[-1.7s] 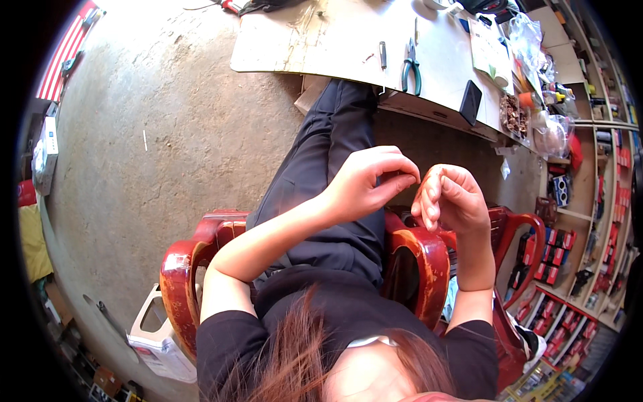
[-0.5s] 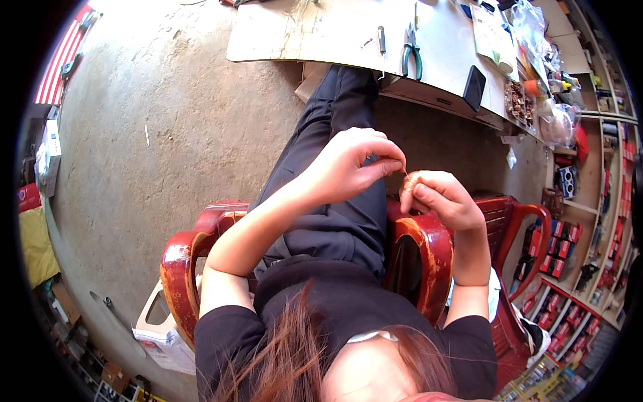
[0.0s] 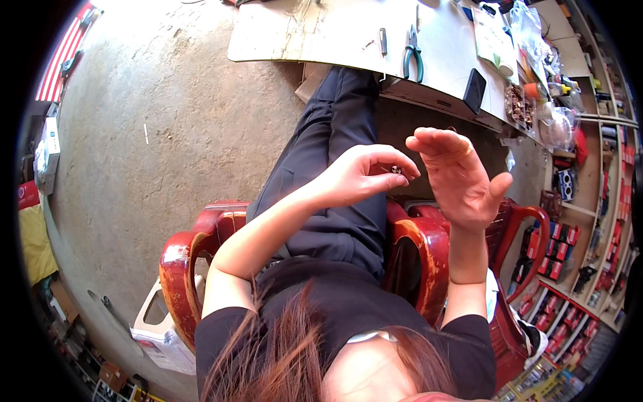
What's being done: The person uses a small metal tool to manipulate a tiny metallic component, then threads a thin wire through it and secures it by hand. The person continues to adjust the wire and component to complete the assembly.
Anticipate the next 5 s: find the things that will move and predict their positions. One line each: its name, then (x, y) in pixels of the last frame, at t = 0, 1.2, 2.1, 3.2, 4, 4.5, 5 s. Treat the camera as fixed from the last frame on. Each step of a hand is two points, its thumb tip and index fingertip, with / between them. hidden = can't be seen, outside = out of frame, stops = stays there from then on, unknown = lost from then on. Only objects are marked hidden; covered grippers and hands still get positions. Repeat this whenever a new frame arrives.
thin copper wire: (457, 151) (426, 146) (430, 151) (447, 148) (474, 143) (485, 133) (427, 175)
tiny metal component: (396, 170) (391, 151) (395, 151) (385, 145) (386, 160) hidden hidden
left hand: (404, 180)/(415, 174) (398, 164)/(402, 145) (386, 146)/(398, 132) (379, 135)/(381, 135) (390, 157)/(390, 152) (369, 143)/(377, 142) (330, 109)/(337, 120)
right hand: (525, 182)/(437, 132) (426, 165)/(421, 156) (431, 168)/(427, 159) (441, 161)/(439, 153) (463, 146)/(465, 147) (481, 137)/(482, 139) (435, 184)/(432, 194)

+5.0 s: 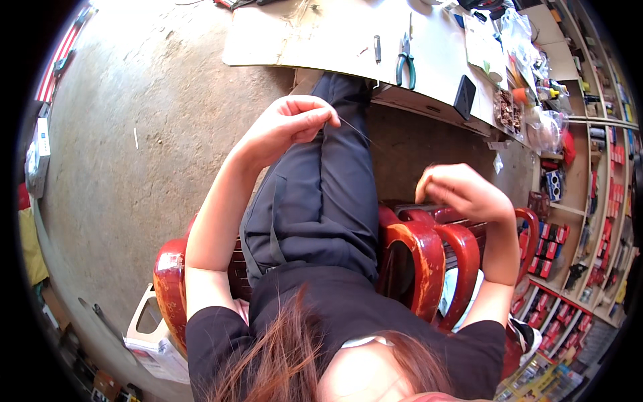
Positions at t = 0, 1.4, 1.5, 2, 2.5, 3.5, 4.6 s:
thin copper wire: (424, 181) (401, 140) (403, 141) (407, 151) (420, 150) (427, 146) (451, 152)
tiny metal component: hidden (382, 152) (385, 154) (374, 156) (383, 157) (375, 163) (371, 159)
left hand: (331, 115)/(337, 126) (384, 158)/(393, 156) (384, 154)/(393, 153) (375, 147)/(386, 147) (380, 153)/(390, 155) (376, 150)/(391, 149) (368, 147)/(377, 151)
right hand: (432, 189)/(429, 199) (386, 168)/(401, 150) (390, 164)/(402, 150) (404, 168)/(412, 165) (417, 165)/(429, 161) (421, 165)/(432, 161) unknown

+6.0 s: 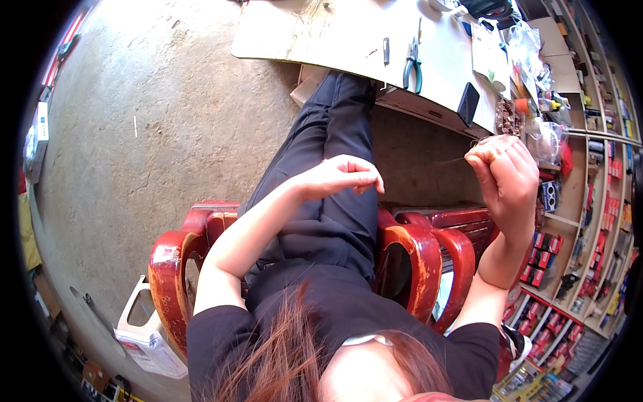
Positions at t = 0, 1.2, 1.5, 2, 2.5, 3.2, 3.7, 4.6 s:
thin copper wire: (482, 146) (419, 210) (454, 172) (443, 174) (439, 170) (434, 168) (427, 165) (425, 121)
tiny metal component: hidden hidden (332, 184) (349, 174) (331, 193) (345, 163) (315, 180) hidden
left hand: (377, 179)/(380, 192) (412, 210)/(409, 213) (412, 210)/(409, 212) (406, 216)/(406, 210) (401, 210)/(398, 207) (397, 202)/(395, 199) (397, 207)/(394, 204) (381, 177)/(382, 186)
right hand: (468, 159)/(481, 158) (432, 238)/(427, 226) (465, 224)/(430, 170) (430, 208)/(415, 170) (500, 202)/(425, 145) (416, 203)/(406, 174) (416, 203)/(404, 180) (459, 159)/(417, 130)

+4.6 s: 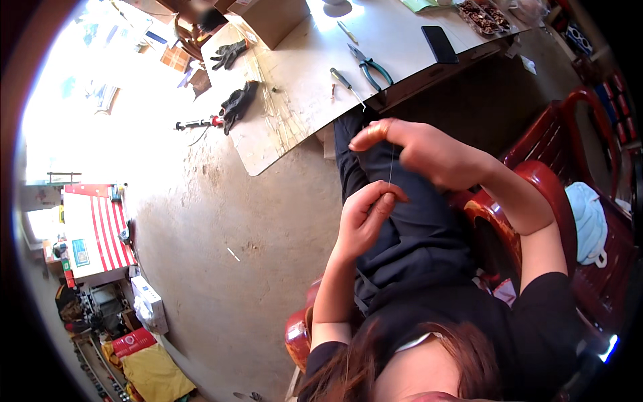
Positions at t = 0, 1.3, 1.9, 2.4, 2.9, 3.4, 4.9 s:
thin copper wire: (378, 131) (383, 106) (367, 133) (402, 167) (381, 139) (425, 145) (409, 174)
left hand: (391, 194)/(400, 198) (382, 179)/(393, 182) (381, 179)/(390, 178) (386, 185)/(393, 184) (381, 180)/(389, 166) (391, 182)/(400, 164) (404, 184)/(406, 181)
right hand: (407, 148)/(375, 146) (432, 73)/(354, 109) (384, 161)/(355, 138) (390, 131)/(420, 181) (430, 86)/(365, 171) (462, 119)/(455, 173) (411, 161)/(433, 180)

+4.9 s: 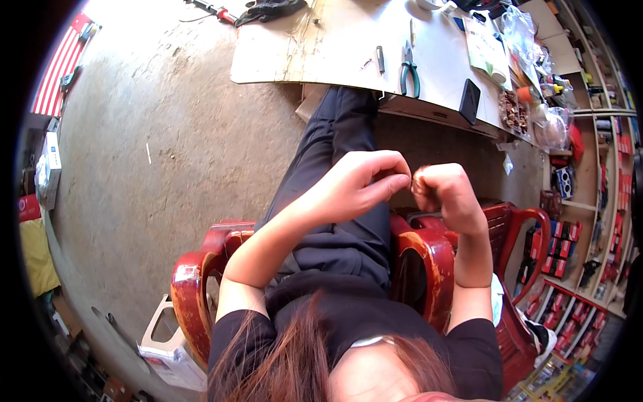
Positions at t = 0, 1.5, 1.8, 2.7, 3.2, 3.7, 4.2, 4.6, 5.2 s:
thin copper wire: (417, 181) (448, 139) (409, 183) (406, 162) (404, 163) (405, 148) (429, 139) (422, 168) (427, 149)
tiny metal component: hidden (335, 182) (338, 175) (346, 156) hidden hidden hidden hidden hidden
left hand: (405, 186)/(405, 185) (404, 204)/(402, 201) (396, 191)/(395, 192) (399, 200)/(395, 198) (395, 198)/(392, 197) (396, 195)/(392, 194) (396, 199)/(393, 195) (396, 197)/(391, 193) (393, 194)/(389, 191)
right hand: (443, 174)/(427, 199) (508, 152)/(428, 141) (445, 167)/(420, 200) (424, 185)/(413, 171) (417, 176)/(412, 172) (425, 175)/(401, 159) (472, 163)/(405, 125) (482, 146)/(421, 189) (499, 150)/(414, 116)

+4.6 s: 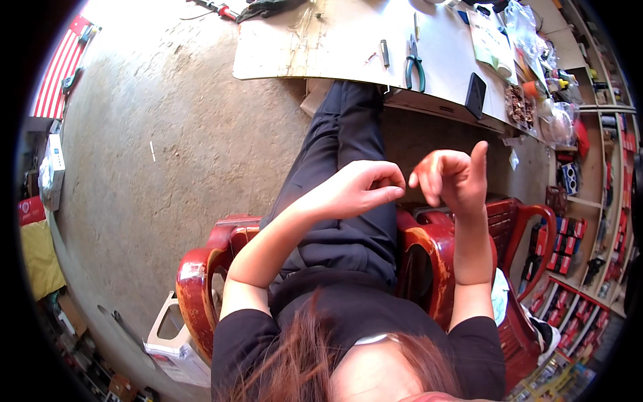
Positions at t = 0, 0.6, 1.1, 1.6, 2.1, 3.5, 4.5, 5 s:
thin copper wire: (428, 164) (433, 144) (409, 174) (422, 144) (433, 143) (401, 166) (426, 136) (411, 168)
right hand: (489, 142)/(427, 185) (506, 147)/(420, 111) (405, 183)/(414, 183) (437, 181)/(403, 145) (495, 165)/(410, 142) (402, 184)/(404, 176) (493, 145)/(406, 135) (472, 151)/(411, 181)

